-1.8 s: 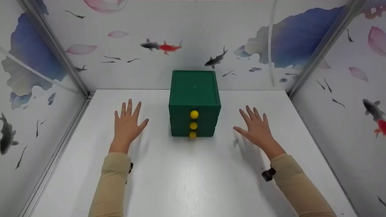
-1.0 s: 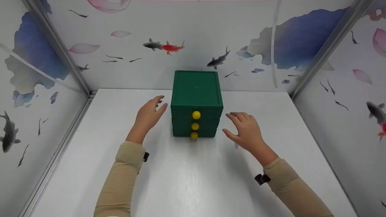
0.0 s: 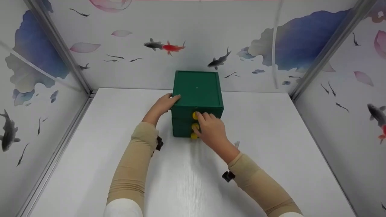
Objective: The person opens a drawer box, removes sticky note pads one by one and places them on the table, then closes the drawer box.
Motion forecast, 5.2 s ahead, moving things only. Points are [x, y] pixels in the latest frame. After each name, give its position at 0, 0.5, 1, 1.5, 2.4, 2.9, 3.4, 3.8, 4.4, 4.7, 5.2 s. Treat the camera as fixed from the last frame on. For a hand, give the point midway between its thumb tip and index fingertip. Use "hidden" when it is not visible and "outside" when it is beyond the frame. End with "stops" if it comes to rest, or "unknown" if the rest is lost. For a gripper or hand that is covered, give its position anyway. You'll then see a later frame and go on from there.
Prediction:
green drawer with yellow knob: [195, 112] [195, 112] [195, 112] [194, 114] [197, 119] [197, 122] [198, 124] [198, 126] [197, 129] stops
right hand: [198, 121] [198, 118] [198, 119] [197, 123] [198, 131] [198, 135] [198, 140] [199, 144] [198, 151] [198, 153] [198, 156]

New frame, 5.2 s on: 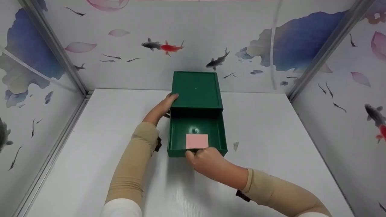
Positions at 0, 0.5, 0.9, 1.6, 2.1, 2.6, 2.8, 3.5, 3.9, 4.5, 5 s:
right hand: [198, 158] [198, 160] [201, 163] [197, 152] [194, 142] [195, 137] [195, 137] [196, 136] [200, 138] [203, 144] [207, 139]

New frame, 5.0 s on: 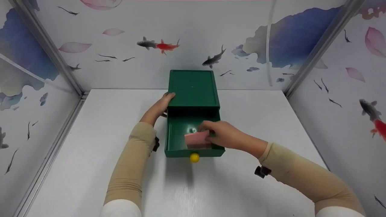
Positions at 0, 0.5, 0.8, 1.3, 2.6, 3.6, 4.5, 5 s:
pink sticky note pad: [197, 139] [212, 132] [224, 126] [237, 124] [240, 120] [235, 119] [231, 122] [231, 123]
right hand: [205, 137] [219, 127] [230, 121] [242, 118] [244, 120] [239, 119] stops

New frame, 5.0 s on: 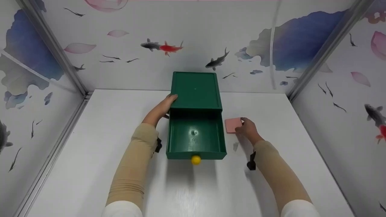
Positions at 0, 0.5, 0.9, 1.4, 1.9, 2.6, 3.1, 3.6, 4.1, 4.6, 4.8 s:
right hand: [241, 124] [240, 126] [241, 127] [240, 128] [236, 133] [234, 143] [233, 146] [231, 148] [225, 145] [225, 148] [226, 152]

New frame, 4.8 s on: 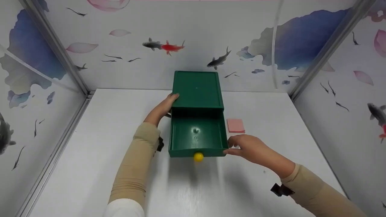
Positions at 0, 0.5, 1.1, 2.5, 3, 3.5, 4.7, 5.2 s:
green drawer with yellow knob: [198, 133] [198, 129] [196, 124] [197, 117] [196, 115] stops
right hand: [228, 151] [226, 145] [225, 138] [222, 122] [222, 119] [221, 117] [204, 130] [200, 134]

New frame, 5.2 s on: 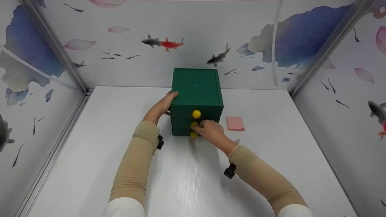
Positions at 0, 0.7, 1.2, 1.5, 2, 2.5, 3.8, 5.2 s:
green drawer with yellow knob: [195, 123] [195, 123] [195, 125] [195, 126] [195, 127] [195, 129] [195, 134] [196, 139]
right hand: [199, 132] [199, 131] [200, 133] [200, 135] [200, 139] [200, 143] [201, 153] [201, 163]

